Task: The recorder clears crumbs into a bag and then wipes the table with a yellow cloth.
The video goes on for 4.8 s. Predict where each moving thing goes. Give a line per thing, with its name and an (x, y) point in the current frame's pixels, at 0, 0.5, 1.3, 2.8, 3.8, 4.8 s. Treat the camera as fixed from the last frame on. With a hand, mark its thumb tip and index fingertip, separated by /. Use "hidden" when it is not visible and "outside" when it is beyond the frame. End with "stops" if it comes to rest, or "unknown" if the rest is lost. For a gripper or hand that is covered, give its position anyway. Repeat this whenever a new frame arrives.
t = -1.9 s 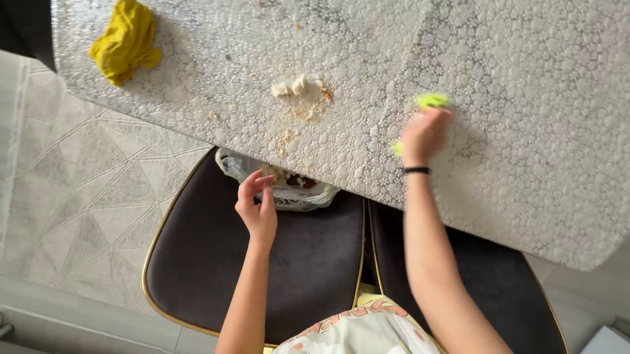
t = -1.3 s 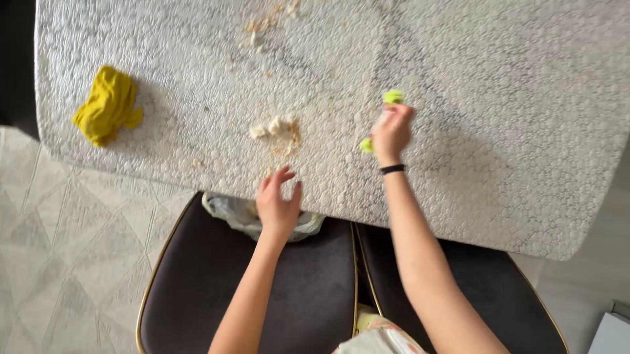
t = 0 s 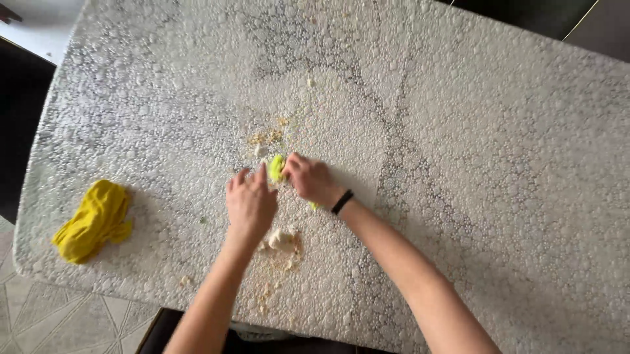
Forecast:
green and pink chenille cleaning pad: (293, 179) (441, 139) (383, 36) (311, 16) (349, 101) (364, 163)
left hand: (279, 189)/(261, 163) (282, 119)/(253, 83) (292, 77)/(267, 40) (267, 70)/(258, 55) (183, 203)/(168, 188) (150, 297)/(134, 284)
right hand: (294, 167)/(293, 169) (441, 131)/(451, 126) (377, 23)/(377, 26) (318, 10)/(302, 5) (356, 103)/(345, 83) (373, 158)/(358, 147)

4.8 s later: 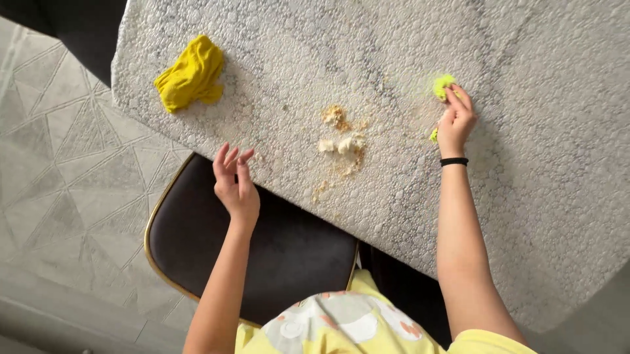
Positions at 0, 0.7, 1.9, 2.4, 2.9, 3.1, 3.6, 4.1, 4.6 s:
green and pink chenille cleaning pad: (443, 104) (354, 132) (412, 50) (436, 76) (408, 76) (358, 118) (407, 148) (355, 171) (355, 171)
left hand: (242, 160)/(229, 145) (266, 177)/(257, 163) (274, 174)/(267, 161) (286, 175)/(280, 162) (280, 175)/(276, 163) (283, 172)/(279, 160) (262, 180)/(254, 165) (254, 211)/(255, 209) (258, 220)/(259, 217)
right hand: (454, 103)/(445, 86) (368, 126)/(347, 123) (419, 46)/(410, 35) (442, 70)/(435, 59) (416, 74)/(407, 63) (370, 110)/(355, 104) (414, 151)/(411, 131) (298, 214)/(295, 205) (283, 192)/(285, 183)

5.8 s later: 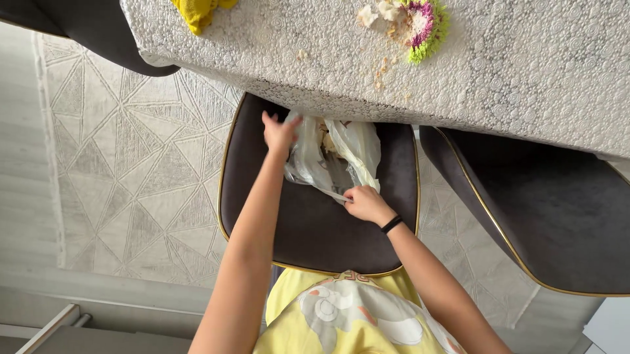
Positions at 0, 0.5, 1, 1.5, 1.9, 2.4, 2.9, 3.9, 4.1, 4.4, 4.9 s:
white plastic bag: (333, 155) (332, 146) (349, 152) (358, 129) (347, 122) (342, 136) (342, 136) (336, 140) (327, 142) (346, 144) (338, 147)
dark velvet chair with gold trim: (320, 202) (320, 202) (320, 202) (320, 202) (320, 202) (333, 168) (320, 204) (311, 205) stops
left hand: (299, 119)/(272, 111) (297, 101)/(292, 85) (328, 124)/(316, 128) (311, 100)/(310, 102) (346, 155)/(338, 147) (299, 204)/(298, 203) (282, 261)/(282, 253) (305, 145)/(301, 140) (334, 128)/(327, 128) (333, 108)/(331, 100) (314, 119)/(321, 101)
right hand: (347, 201)/(344, 199) (339, 200)/(342, 201) (352, 198)/(380, 161) (372, 165)/(379, 157) (362, 145)/(356, 145) (378, 226)/(378, 221) (360, 279)/(363, 268) (373, 154)/(373, 145) (346, 151)/(347, 151) (380, 128)/(377, 119) (358, 152)/(348, 131)

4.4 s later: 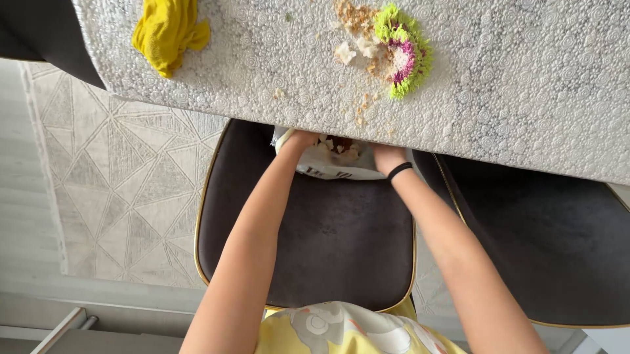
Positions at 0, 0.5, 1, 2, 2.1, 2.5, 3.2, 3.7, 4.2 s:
green and pink chenille cleaning pad: (405, 52) (405, 52) (405, 52) (360, 65) (374, 45) outside (347, 16) outside outside
white plastic bag: (337, 157) (327, 162) (324, 156) (327, 157) (326, 156) (324, 155) (327, 159) stops
pile of bread crumbs and scraps: (359, 41) (359, 41) (359, 41) (336, 58) (336, 56) (325, 67) stops
left hand: (322, 121)/(320, 112) (303, 133)/(310, 114) (288, 135)/(294, 109) (339, 148)/(335, 144) (340, 146)/(337, 142) (323, 133)/(321, 130) (300, 108)/(288, 94) (257, 40)/(210, 23) (245, 52)/(203, 35)
right hand: (371, 142)/(368, 131) (347, 170)/(337, 148) (356, 133)/(357, 118) (361, 49)/(363, 35) (374, 31)/(375, 15) outside outside outside outside

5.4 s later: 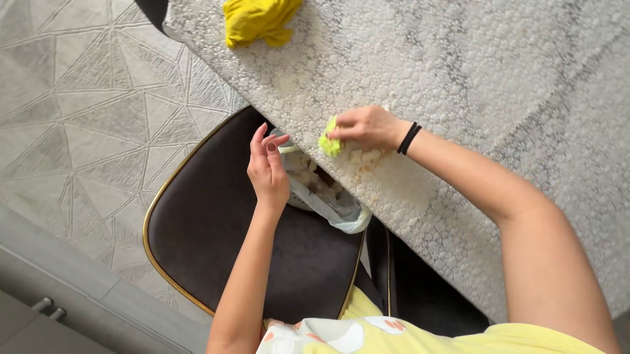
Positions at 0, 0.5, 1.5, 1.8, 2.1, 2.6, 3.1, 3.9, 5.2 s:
green and pink chenille cleaning pad: (345, 136) (426, 88) (413, 120) (386, 129) (385, 128) (386, 128) (379, 132) (357, 149) (413, 176)
white plastic bag: (320, 189) (320, 189) (314, 177) stops
pile of bread crumbs and scraps: (366, 152) (367, 151) (367, 151) (363, 150) (363, 150) (362, 149) (359, 148) (341, 163) (322, 178)
left hand: (272, 144)/(265, 126) (292, 146)/(288, 128) (319, 194)/(319, 187) (335, 200)/(331, 190) (345, 170)/(344, 153) (349, 167)/(346, 149) (348, 212)/(339, 190) (317, 209)/(315, 210) (317, 211)/(317, 212)
right hand: (342, 135)/(329, 137) (424, 79)/(416, 68) (418, 115)/(414, 103) (387, 121)/(381, 110) (386, 122)/(381, 110) (387, 124)/(380, 113) (379, 127)/(373, 116) (359, 141)/(348, 135) (419, 168)/(413, 159)

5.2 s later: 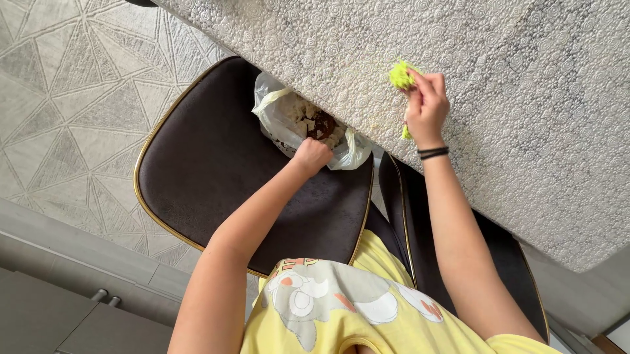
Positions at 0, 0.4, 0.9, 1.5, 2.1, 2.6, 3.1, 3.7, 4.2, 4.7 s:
green and pink chenille cleaning pad: (408, 94) (399, 103) (365, 95) (318, 116) (307, 142) (312, 126) (325, 31) outside outside outside
white plastic bag: (310, 124) (308, 125) (307, 126) (300, 124) (295, 131) (295, 131) (295, 131) (295, 131) hidden hidden
left hand: (318, 160)/(317, 161) (317, 161)/(317, 163) (317, 163)/(316, 164) (320, 165)/(320, 155) (277, 189)/(274, 165) (38, 170)/(28, 144) (154, 27)/(161, 6) outside outside outside
right hand: (413, 84)/(405, 75) (409, 99)/(410, 84) (372, 90)/(371, 78) (319, 112)/(313, 100) (310, 129)/(306, 121) (325, 113)/(313, 103) (344, 6)/outside outside outside outside

